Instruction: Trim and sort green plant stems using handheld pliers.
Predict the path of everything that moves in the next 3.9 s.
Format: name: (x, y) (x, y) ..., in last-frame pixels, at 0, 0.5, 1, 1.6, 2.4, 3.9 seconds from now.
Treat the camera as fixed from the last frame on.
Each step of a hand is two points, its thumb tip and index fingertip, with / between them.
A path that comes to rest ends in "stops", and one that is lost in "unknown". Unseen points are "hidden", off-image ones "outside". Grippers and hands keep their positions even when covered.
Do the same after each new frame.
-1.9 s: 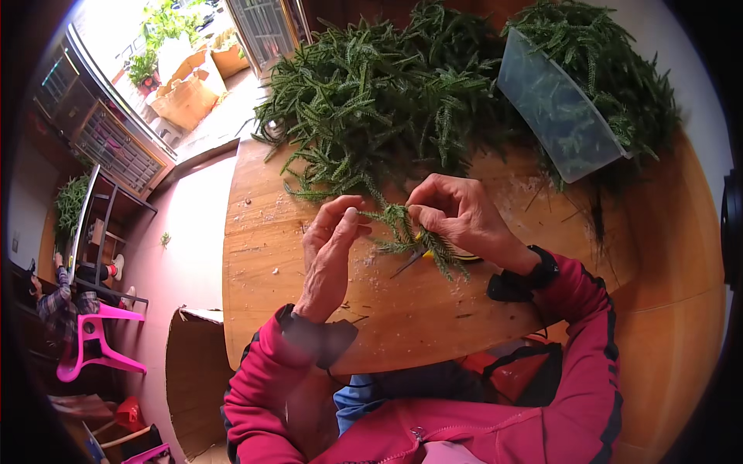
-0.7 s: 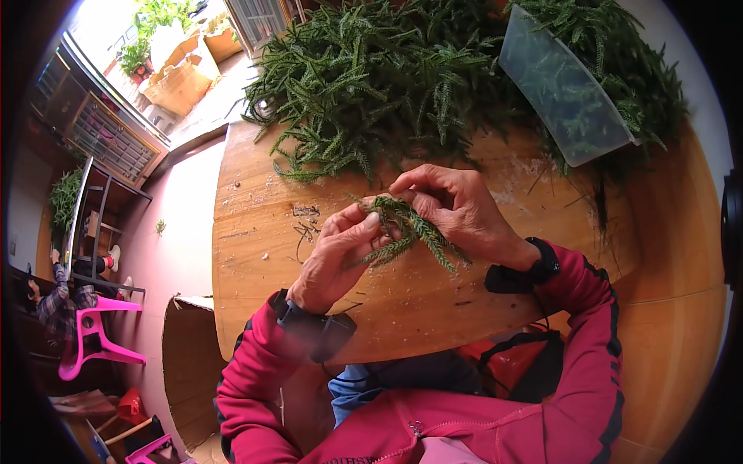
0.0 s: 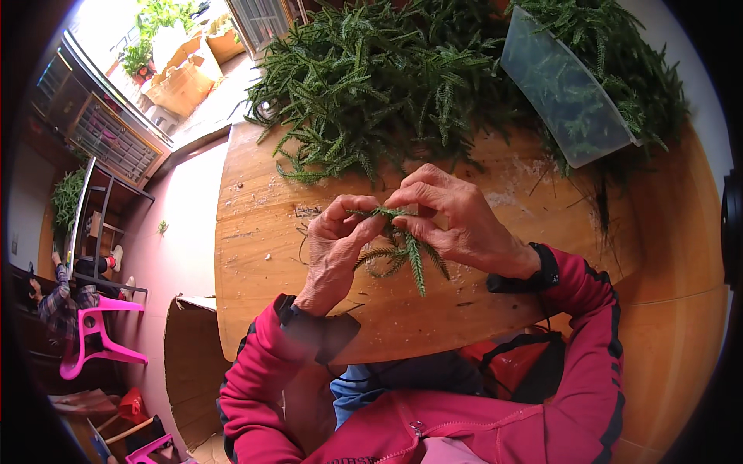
left hand: (376, 218)/(373, 204) (383, 221)/(386, 211) (382, 220)/(388, 211) (377, 222)/(383, 208) (378, 217)/(383, 211) (368, 216)/(392, 211)
right hand: (407, 212)/(393, 202) (409, 214)/(400, 197) (410, 209)/(399, 200) (413, 209)/(405, 200) (409, 223)/(394, 200) (415, 218)/(408, 206)

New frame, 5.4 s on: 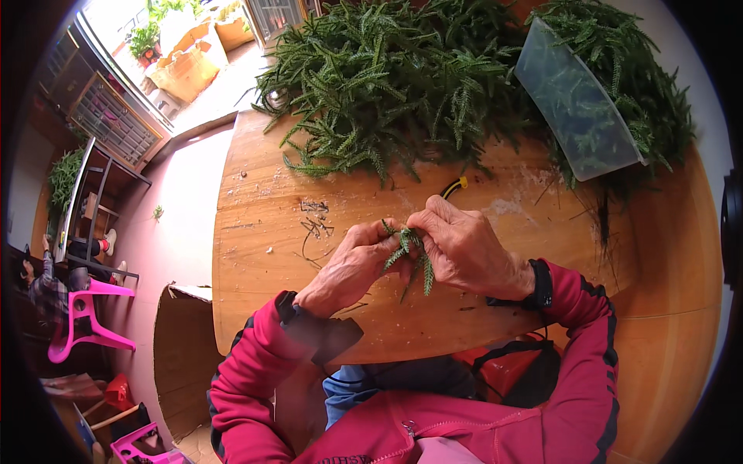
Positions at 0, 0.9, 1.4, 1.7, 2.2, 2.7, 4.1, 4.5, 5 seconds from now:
green sprig bunch with pine cone: (409, 247) (408, 229) (407, 214) (412, 211) (410, 211) (402, 209) (400, 203) (398, 202) (396, 198)
loose green sprig: hidden hidden hidden hidden hidden hidden (511, 91) (507, 94) (473, 152)
left hand: (400, 237)/(412, 237) (390, 221)/(408, 216) (383, 212)/(403, 213) (378, 208)/(401, 207) (384, 219)/(398, 215) (372, 210)/(387, 204) (366, 209)/(381, 198) (366, 209)/(381, 198) (370, 219)/(378, 201)
right hand: (428, 234)/(416, 224) (424, 208)/(412, 195) (489, 132)/(484, 124) (518, 120)/(518, 106) (509, 135)/(509, 121) (506, 130)/(512, 120) (535, 94)/(537, 81) (530, 97)/(528, 77) (500, 145)/(483, 110)

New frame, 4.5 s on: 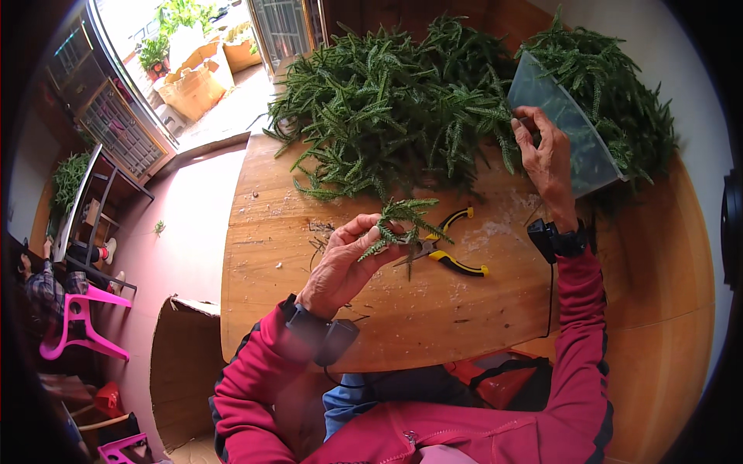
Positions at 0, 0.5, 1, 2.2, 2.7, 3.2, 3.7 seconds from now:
green sprig bunch with pine cone: (399, 223) (397, 219) (393, 218) (391, 220) (382, 211) (391, 221) (395, 218)
loose green sprig: (497, 125) (465, 177) (494, 130) hidden hidden hidden hidden
loose green sprig: hidden hidden hidden (473, 153) (422, 200) stops
left hand: (371, 228)/(384, 219) (375, 237)/(382, 221) (359, 231)/(373, 214) (364, 241)/(374, 217) (354, 230)/(363, 212) (361, 226)/(375, 212) (362, 222)/(375, 210)
right hand: (518, 126)/(515, 109) (489, 171)/(472, 141) (518, 131)/(513, 102) (503, 125)/(503, 118) (519, 163)/(516, 151) (502, 171)/(496, 148) (503, 164)/(496, 144)

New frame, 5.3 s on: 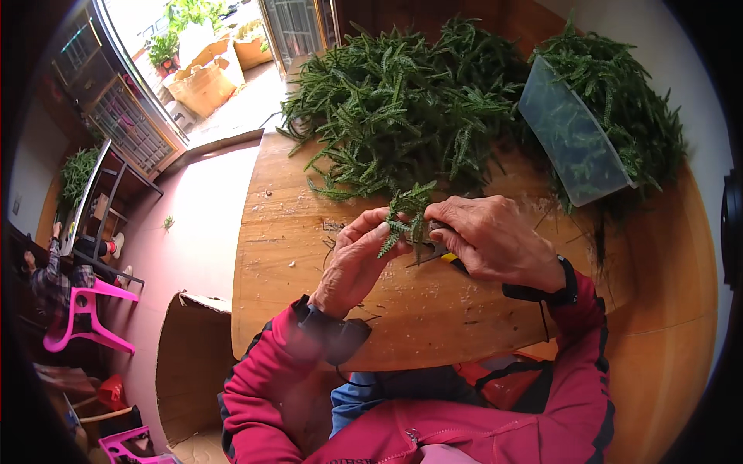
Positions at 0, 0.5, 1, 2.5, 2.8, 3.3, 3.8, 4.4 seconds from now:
green sprig bunch with pine cone: (406, 217) (404, 215) (405, 222) (401, 229) (401, 235) (408, 249) (412, 261) (415, 274)
left hand: (378, 225)/(391, 213) (374, 223)/(388, 210) (388, 228)/(399, 217) (385, 227)/(395, 215) (388, 228)/(394, 220) (401, 236)/(404, 228) (405, 246)/(409, 243) (406, 252)/(412, 260)
right hand: (440, 238)/(431, 215) (436, 233)/(430, 211) (422, 239)/(416, 217) (414, 236)/(402, 211) (410, 240)/(398, 212) (412, 226)/(406, 220) (413, 236)/(406, 235) (415, 251)/(408, 250)

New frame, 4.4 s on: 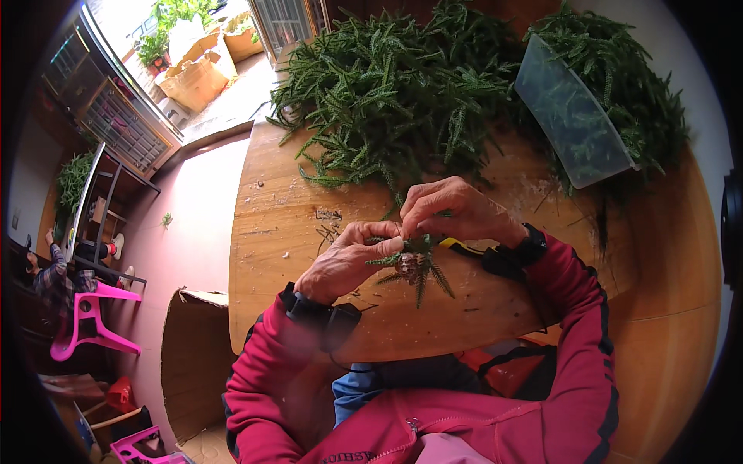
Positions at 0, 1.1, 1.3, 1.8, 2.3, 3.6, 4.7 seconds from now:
left hand: (404, 239)/(410, 247) (412, 249)/(410, 246) (406, 240)/(408, 237) (394, 234)/(398, 235) (414, 248)/(414, 247) (401, 237)/(407, 228) (411, 248)/(412, 248)
right hand: (413, 238)/(405, 237) (421, 246)/(424, 246) (420, 231)/(422, 236) (420, 229)/(412, 222) (418, 233)/(435, 236) (421, 235)/(427, 232) (424, 238)/(430, 238)

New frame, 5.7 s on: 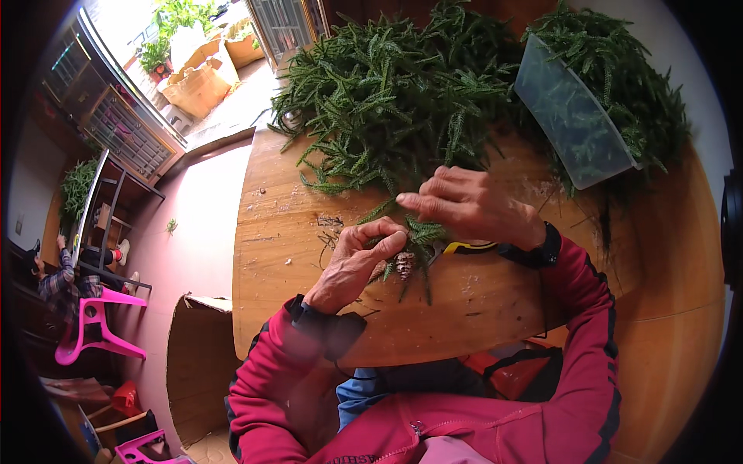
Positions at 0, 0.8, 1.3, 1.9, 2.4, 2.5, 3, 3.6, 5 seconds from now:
green sprig bunch with pine cone: (409, 253) (407, 248) (402, 245) (402, 242) (408, 255) (411, 259) (406, 289) (410, 275) (419, 261)
yellow and black pliers: (449, 246) (449, 246) (459, 247) (514, 214) (486, 226) (474, 224) (443, 238) (458, 234) (474, 219)
left hand: (400, 239)/(407, 239) (400, 237)/(402, 238) (389, 233)/(392, 229) (387, 222)/(395, 221) (400, 238)/(406, 240) (403, 244)/(409, 244) (406, 256)/(418, 266) (403, 250)/(410, 254) (406, 249)/(416, 244)
right hand: (430, 218)/(414, 205) (465, 248)/(440, 202) (477, 241)/(461, 217) (504, 215)/(500, 201) (482, 224)/(477, 201) (473, 226)/(463, 199) (454, 229)/(432, 209) (464, 230)/(452, 212) (493, 207)/(484, 175)

